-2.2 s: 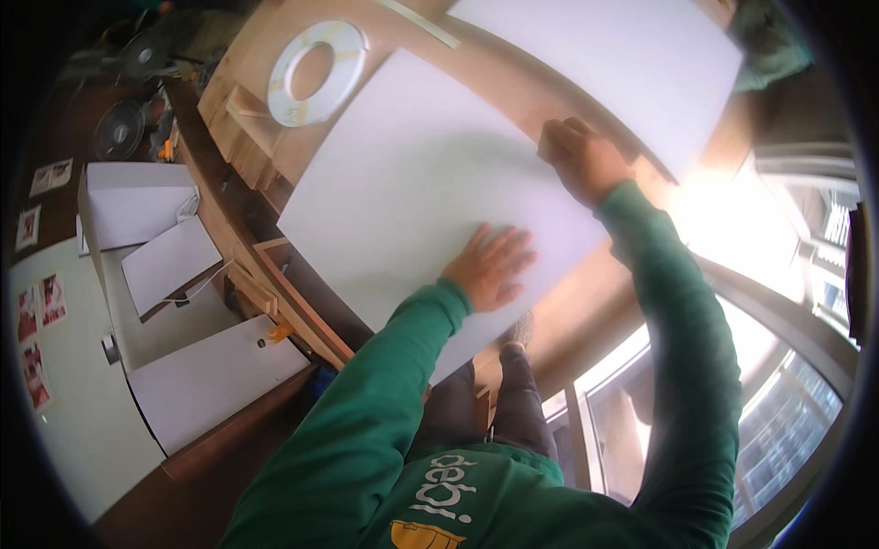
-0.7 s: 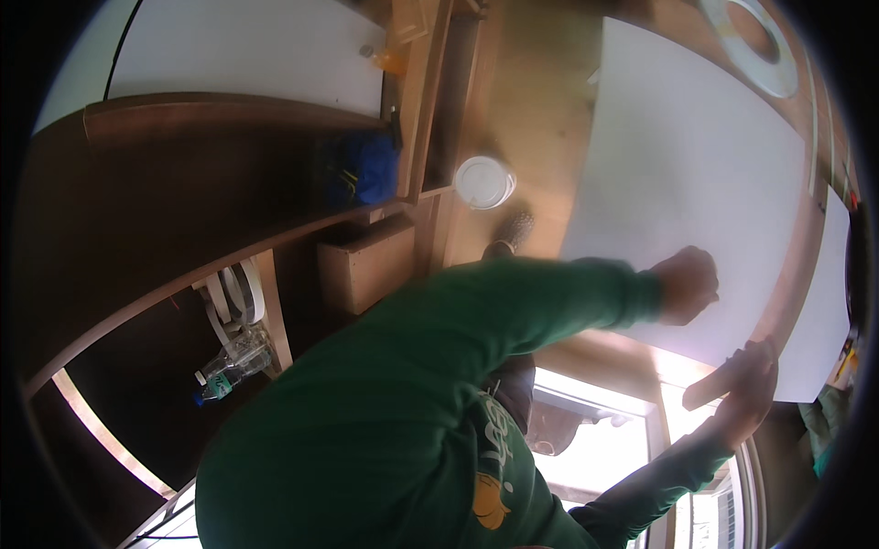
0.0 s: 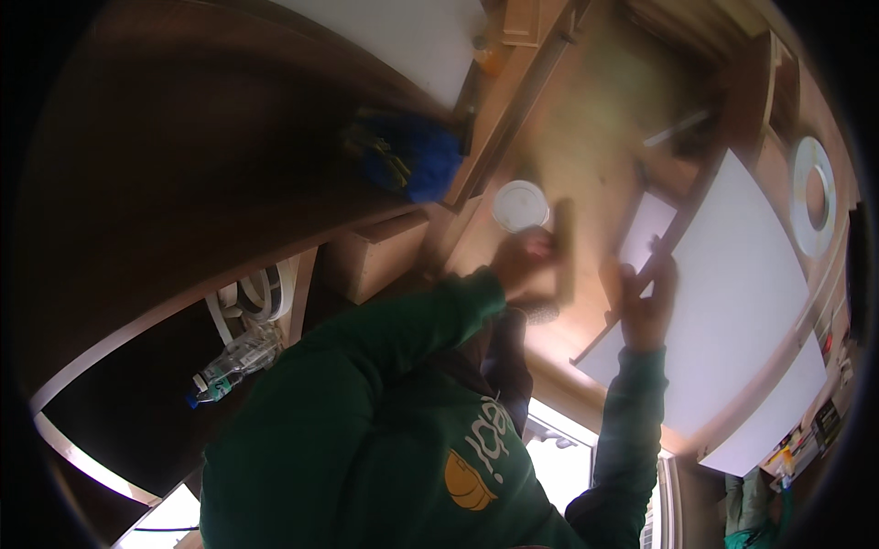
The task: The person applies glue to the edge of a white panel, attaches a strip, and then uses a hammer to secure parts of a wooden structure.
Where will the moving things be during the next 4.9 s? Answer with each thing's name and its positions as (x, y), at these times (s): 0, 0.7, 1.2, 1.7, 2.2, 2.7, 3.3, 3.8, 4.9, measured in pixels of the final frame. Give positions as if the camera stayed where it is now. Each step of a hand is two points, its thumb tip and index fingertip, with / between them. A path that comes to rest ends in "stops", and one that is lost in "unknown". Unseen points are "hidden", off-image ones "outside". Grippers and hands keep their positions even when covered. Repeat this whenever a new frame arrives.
wooden block: (564, 251) (394, 128) hidden hidden hidden hidden hidden hidden hidden
left hand: (559, 260)/(556, 249) (417, 145)/(390, 131) (392, 155)/(375, 141) (400, 133)/(400, 123) (387, 135)/(392, 117) (382, 136)/(381, 117) (384, 125)/(378, 111) (388, 124)/(379, 111) (390, 129)/(368, 120)
right hand: (627, 268)/(654, 242) (663, 292)/(687, 279) (660, 290)/(686, 278) (657, 290)/(685, 279) (654, 290)/(684, 279) (653, 288)/(682, 278) (654, 288)/(684, 277) (652, 288)/(683, 278) (647, 285)/(680, 275)

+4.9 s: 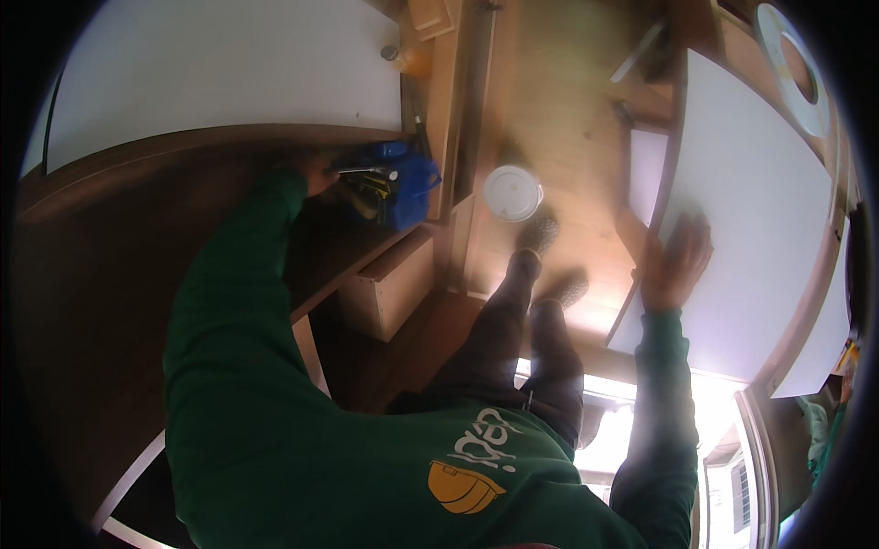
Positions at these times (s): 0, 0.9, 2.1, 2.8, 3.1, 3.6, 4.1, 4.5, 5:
claw hammer with blue grip: (360, 170) (396, 176) (711, 384) (715, 386) (714, 385) (699, 386) (686, 381) (671, 387) (654, 385)
left hand: (342, 174)/(321, 172) (376, 192)/(351, 176) (729, 308)/(754, 296) (726, 311)/(752, 298) unknown
right hand: (655, 236)/(686, 213) (621, 368)/(622, 357) (720, 390)/(721, 383) (728, 389)/(727, 382) (726, 391)/(725, 384) (711, 386)/(711, 378) (697, 383)/(695, 376) (683, 388)/(681, 379) (667, 383)/(665, 375)

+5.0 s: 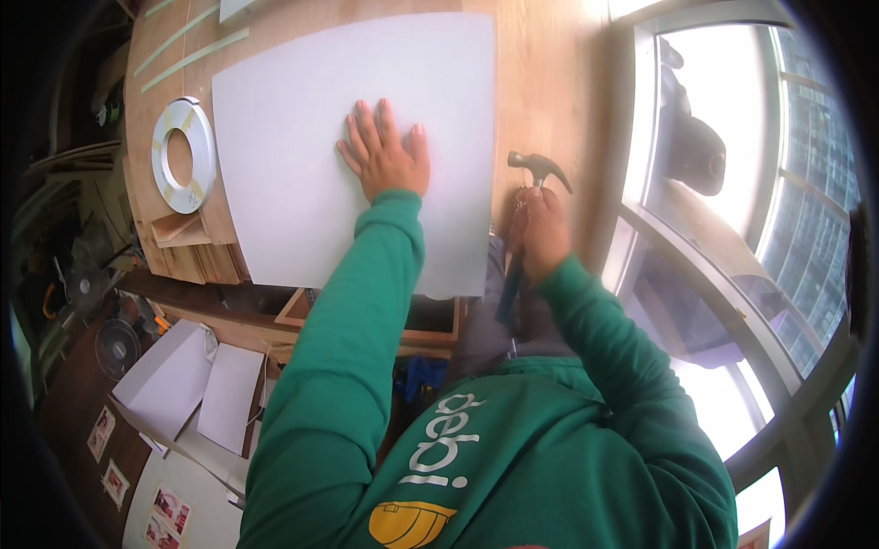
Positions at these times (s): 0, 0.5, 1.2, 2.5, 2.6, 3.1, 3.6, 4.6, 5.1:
claw hammer with blue grip: (527, 217) (513, 278) (517, 292) (514, 325) (513, 312) (512, 283) (517, 261) (567, 171) (550, 61)
right hand: (528, 190)/(515, 202) (517, 249)/(507, 261) (524, 263)/(515, 271) (513, 299)/(505, 311) (514, 289)/(506, 300) (517, 258)/(508, 270) (518, 232)/(509, 247) (575, 171)/(547, 193) (560, 68)/(544, 103)

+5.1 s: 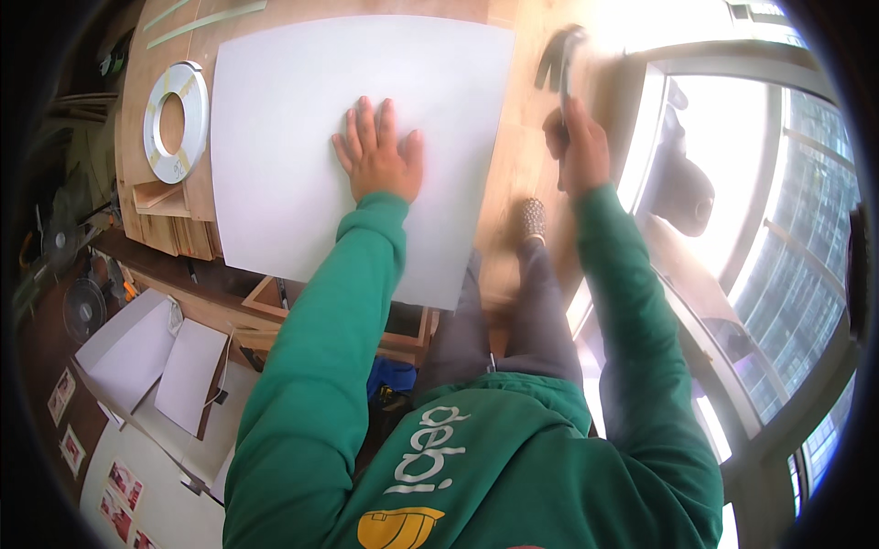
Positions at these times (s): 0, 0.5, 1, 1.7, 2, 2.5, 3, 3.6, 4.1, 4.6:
claw hammer with blue grip: (566, 89) (515, 31) (505, 56) (490, 95) (478, 133) (490, 117) (475, 186) (474, 197) (465, 267) (456, 290)
right hand: (575, 98)/(551, 130) (524, 31)/(513, 63) (524, 34)/(518, 64) (505, 107)/(497, 129) (493, 144)/(490, 160) (507, 134)/(499, 156) (482, 192)/(486, 205) (481, 208)/(483, 223) (468, 266)/(475, 268) (461, 296)/(466, 290)

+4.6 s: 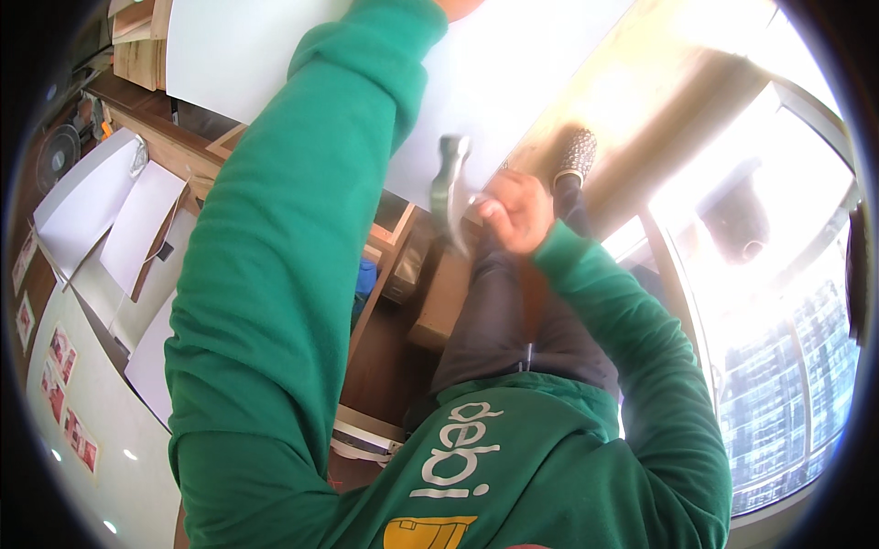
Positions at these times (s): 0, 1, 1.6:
claw hammer with blue grip: (468, 198) (438, 230) (474, 167)
right hand: (472, 209)/(482, 203) (451, 236)/(468, 224) (477, 185)/(492, 188)

